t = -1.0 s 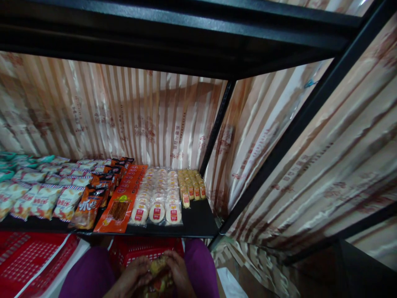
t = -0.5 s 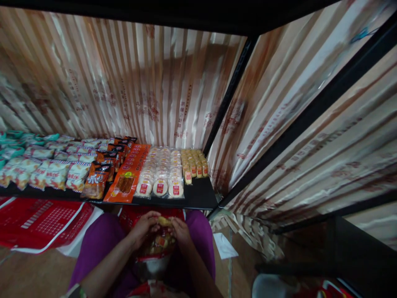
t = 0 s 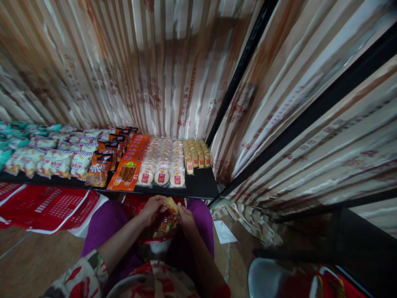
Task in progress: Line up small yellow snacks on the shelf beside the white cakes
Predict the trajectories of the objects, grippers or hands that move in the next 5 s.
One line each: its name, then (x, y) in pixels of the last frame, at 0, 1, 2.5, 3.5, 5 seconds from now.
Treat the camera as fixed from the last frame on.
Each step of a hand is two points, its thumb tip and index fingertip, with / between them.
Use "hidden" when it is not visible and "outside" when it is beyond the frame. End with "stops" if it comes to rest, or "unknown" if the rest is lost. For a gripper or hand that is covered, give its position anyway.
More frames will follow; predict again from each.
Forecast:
small yellow snack packet: (172, 204) (185, 201) (197, 188) (200, 179) (196, 167)
left hand: (168, 202)/(167, 200) (184, 192)/(182, 196) (195, 189)/(196, 188) (197, 184)/(199, 181) (198, 179)/(195, 172)
right hand: (178, 202)/(174, 210) (193, 198)/(188, 207) (199, 195)/(199, 188) (201, 184)/(204, 178) (198, 170)/(200, 167)

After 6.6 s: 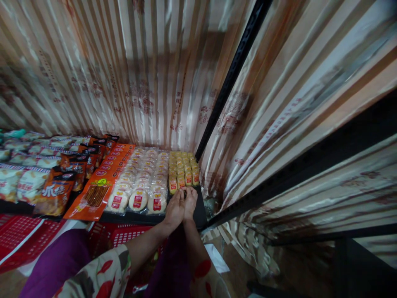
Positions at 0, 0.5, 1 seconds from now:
left hand: (182, 199)/(181, 191) (182, 206)/(185, 202) (167, 233)/(174, 226)
right hand: (184, 192)/(182, 190) (185, 202)/(183, 196) (172, 223)/(168, 216)

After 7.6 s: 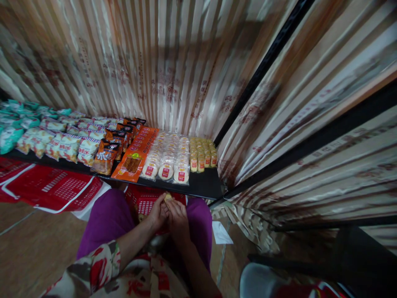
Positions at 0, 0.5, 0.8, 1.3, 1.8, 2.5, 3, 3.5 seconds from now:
small yellow snack packet: (168, 199) (182, 201) (187, 200) (194, 196) (199, 193) (200, 193) (200, 192) (201, 189)
left hand: (166, 195)/(170, 198) (176, 193)/(180, 194) (180, 192)/(185, 192) (187, 189)/(192, 189) (190, 189)/(192, 187) (193, 191)/(193, 187) (193, 189)/(194, 188) (195, 188)/(197, 186)
right hand: (170, 211)/(166, 200) (185, 210)/(188, 198) (190, 210)/(193, 199) (200, 205)/(202, 199) (206, 199)/(206, 192) (211, 196)/(205, 190) stops

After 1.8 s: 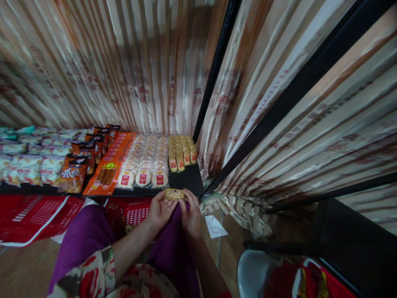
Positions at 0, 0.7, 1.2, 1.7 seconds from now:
right hand: (183, 200)/(182, 192) (187, 196)/(181, 190) stops

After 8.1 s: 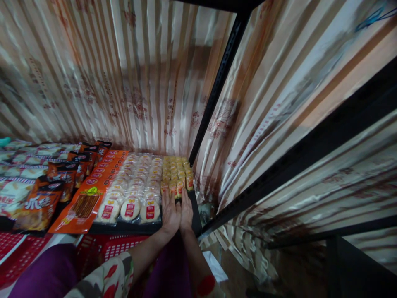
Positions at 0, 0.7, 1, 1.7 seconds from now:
left hand: (176, 204)/(172, 192) (178, 205)/(176, 192) (178, 205)/(177, 191) (180, 207)/(182, 195)

